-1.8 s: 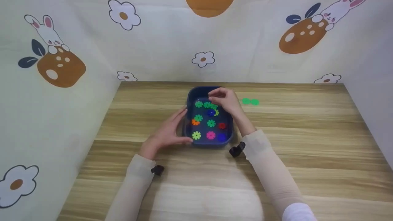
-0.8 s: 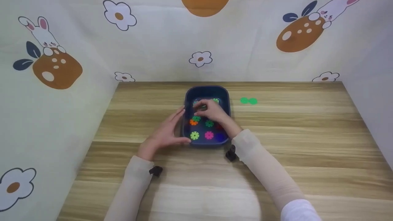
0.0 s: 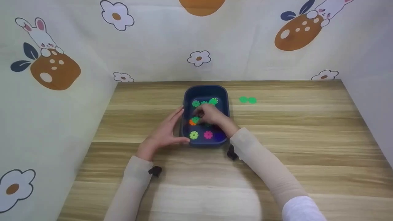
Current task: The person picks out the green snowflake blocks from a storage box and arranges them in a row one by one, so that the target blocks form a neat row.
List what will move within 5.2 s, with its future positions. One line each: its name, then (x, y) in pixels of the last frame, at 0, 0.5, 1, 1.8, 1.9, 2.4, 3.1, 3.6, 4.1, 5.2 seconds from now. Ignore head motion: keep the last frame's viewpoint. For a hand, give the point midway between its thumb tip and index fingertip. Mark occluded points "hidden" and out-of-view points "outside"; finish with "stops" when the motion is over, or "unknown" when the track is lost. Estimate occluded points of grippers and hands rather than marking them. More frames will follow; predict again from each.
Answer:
green snowflake block: (195, 120) (196, 123) (195, 121) (195, 114) (195, 113) (197, 109) (202, 102) (209, 96) (218, 91) (240, 85)
right hand: (193, 120) (194, 123) (194, 119) (193, 112) (193, 110) (197, 106) (201, 100) (208, 94) (218, 89) (240, 83)

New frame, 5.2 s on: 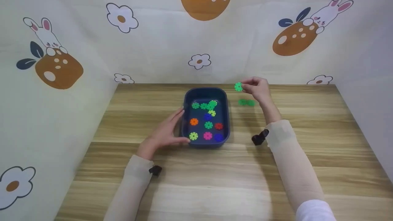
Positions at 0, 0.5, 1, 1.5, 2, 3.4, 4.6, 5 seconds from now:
green snowflake block: (239, 87) (247, 89) (253, 94) (257, 98) (259, 101) stops
right hand: (240, 86) (248, 89) (255, 94) (258, 98) (260, 100) (261, 98) (252, 95) (248, 96)

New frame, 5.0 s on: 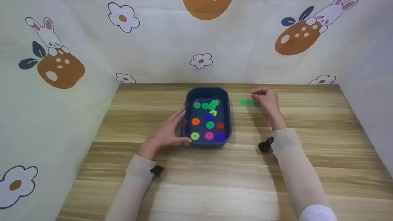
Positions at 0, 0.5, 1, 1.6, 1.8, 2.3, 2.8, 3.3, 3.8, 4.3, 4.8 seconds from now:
green snowflake block: (210, 125) (210, 125) (210, 125) (210, 125) (210, 125) (210, 125) (210, 125) (210, 125) (205, 130) (203, 132) (201, 137)
right hand: (249, 96) (243, 97) (234, 99) (224, 100) (220, 101) (209, 107) (200, 115) (202, 125) (202, 131) (202, 134) (199, 136)

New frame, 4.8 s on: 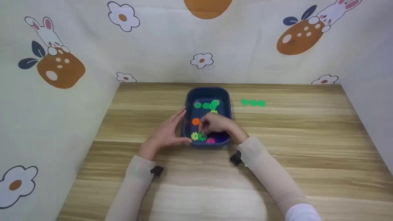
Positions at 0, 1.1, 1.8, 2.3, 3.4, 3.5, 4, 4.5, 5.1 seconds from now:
green snowflake block: (201, 138) (198, 128) (200, 118) (205, 111) (226, 92) (228, 91) (240, 88) (255, 87) (266, 92)
right hand: (200, 136) (197, 126) (199, 117) (204, 109) (227, 91) (229, 90) (242, 88) (257, 86) (267, 92)

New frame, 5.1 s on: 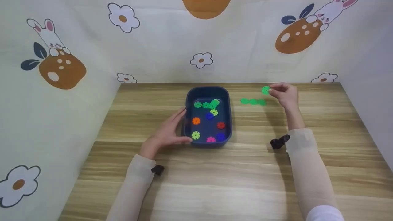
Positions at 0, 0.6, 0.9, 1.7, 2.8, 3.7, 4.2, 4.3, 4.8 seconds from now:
green snowflake block: (266, 90) (269, 97) (270, 99) stops
right hand: (267, 91) (271, 97) (271, 99) (273, 100) (260, 89) (239, 88) (226, 88) (223, 89) (206, 92)

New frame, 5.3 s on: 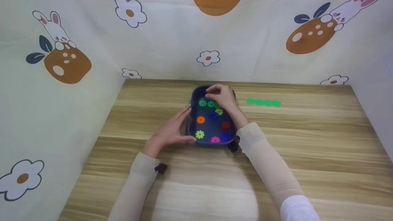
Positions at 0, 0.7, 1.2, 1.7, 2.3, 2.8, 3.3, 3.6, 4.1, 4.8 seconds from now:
green snowflake block: (203, 103) (203, 103) (202, 111) (202, 116) (202, 120) (204, 114) (214, 102) (224, 97) (242, 91) (270, 90)
right hand: (204, 95) (199, 105) (199, 114) (198, 118) (198, 118) (201, 111) (212, 99) (223, 95) (242, 88) (270, 89)

